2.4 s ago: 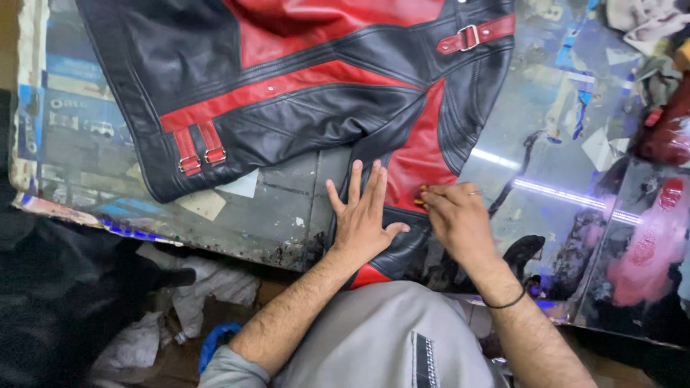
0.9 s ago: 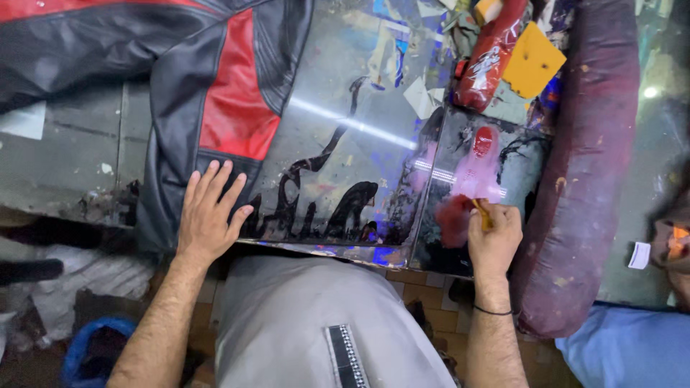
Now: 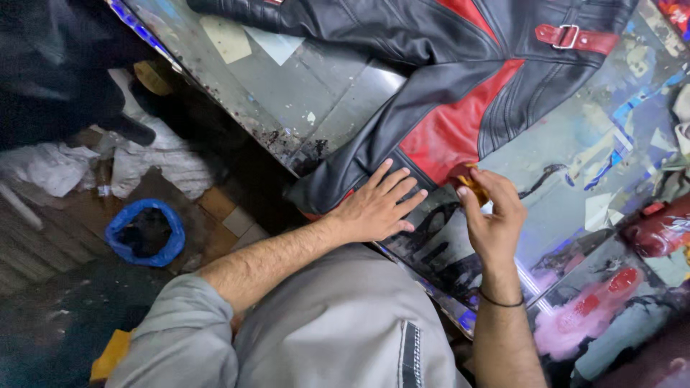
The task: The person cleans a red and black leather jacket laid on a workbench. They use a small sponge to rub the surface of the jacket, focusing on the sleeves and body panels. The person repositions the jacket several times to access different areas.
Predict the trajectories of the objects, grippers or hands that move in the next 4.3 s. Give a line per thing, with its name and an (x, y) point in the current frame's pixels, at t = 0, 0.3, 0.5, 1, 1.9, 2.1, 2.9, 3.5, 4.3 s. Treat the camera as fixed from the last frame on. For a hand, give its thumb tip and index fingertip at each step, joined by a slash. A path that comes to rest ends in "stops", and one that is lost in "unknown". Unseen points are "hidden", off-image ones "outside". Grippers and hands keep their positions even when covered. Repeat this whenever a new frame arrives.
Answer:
small yellow sponge stained red: (467, 180) (437, 152) (433, 153) (421, 150) (419, 150) (412, 144) (422, 148) (425, 141) (429, 139)
right hand: (462, 191)/(475, 176) (436, 167)/(438, 151) (436, 162)/(435, 150) (428, 157)/(429, 144) (423, 158)/(420, 144) (414, 156)/(413, 141) (435, 162)/(420, 146) (430, 170)/(410, 157) (437, 170)/(417, 157)

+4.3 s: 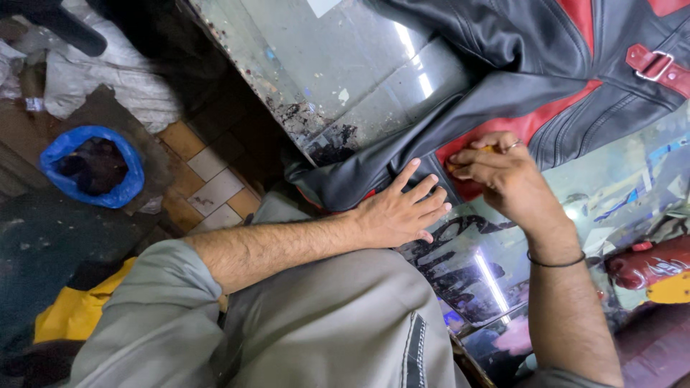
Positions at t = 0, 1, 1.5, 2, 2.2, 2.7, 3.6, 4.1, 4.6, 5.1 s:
small yellow sponge stained red: (478, 154) (486, 176) (487, 173) (507, 170) (488, 174) (501, 179) (549, 225) (516, 253) (510, 211) (472, 164)
left hand: (428, 244)/(448, 205) (429, 244)/(450, 205) (429, 242)/(449, 204) (429, 242)/(449, 205) (428, 242)/(449, 205) (428, 242)/(449, 205) (429, 242)/(448, 206) (442, 241)/(462, 206) (438, 234)/(451, 204) (441, 232)/(450, 205)
right hand: (476, 189)/(459, 172) (488, 211)/(471, 202) (485, 204)/(469, 195) (504, 210)/(484, 197) (490, 208)/(472, 198) (499, 214)/(480, 206) (543, 238)/(552, 234) (528, 271)/(534, 248) (505, 222)/(526, 208) (482, 188)/(469, 171)

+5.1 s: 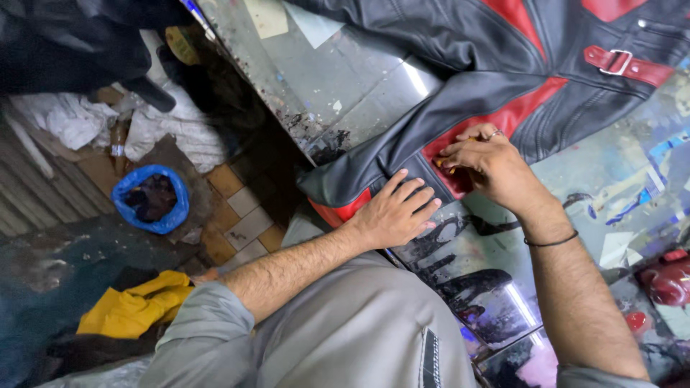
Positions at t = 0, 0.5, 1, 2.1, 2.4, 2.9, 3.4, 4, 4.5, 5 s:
small yellow sponge stained red: (451, 158) (460, 167) (479, 164) (443, 161) (445, 165) (451, 174) (445, 167) (453, 184) (536, 197) (516, 241)
left hand: (431, 228)/(437, 200) (430, 227)/(436, 199) (430, 227)/(437, 200) (434, 226)/(437, 199) (434, 226)/(437, 199) (434, 226)/(436, 200) (433, 225)/(436, 199) (432, 226)/(437, 200) (432, 224)/(436, 191) (437, 221)/(437, 175)
right hand: (464, 182)/(447, 164) (468, 190)/(454, 184) (487, 181)/(476, 162) (449, 176)/(444, 156) (452, 182)/(444, 164) (464, 195)/(447, 176) (468, 184)/(444, 171) (481, 197)/(454, 187) (532, 211)/(543, 203) (520, 252)/(536, 247)

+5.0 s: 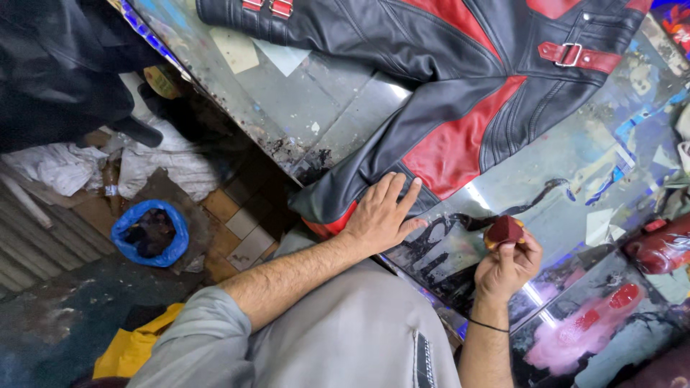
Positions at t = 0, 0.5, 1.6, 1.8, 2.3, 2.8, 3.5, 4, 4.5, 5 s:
small yellow sponge stained red: (502, 232) (505, 231) (503, 232) (509, 234) (427, 161) (420, 158) (417, 155) (422, 150) (421, 151) (414, 154)
left hand: (424, 224)/(417, 180) (425, 235)/(424, 184) (417, 256)/(445, 224) (411, 258)/(439, 234) (397, 227)/(400, 190) stops
right hand: (508, 242)/(522, 235) (508, 242)/(525, 236) (506, 245)/(523, 238) (514, 246)/(528, 238) (429, 180)/(434, 162) (427, 175)/(418, 155) (423, 182)/(406, 166) (424, 182)/(411, 166) (425, 181)/(410, 168) (422, 182)/(414, 173)

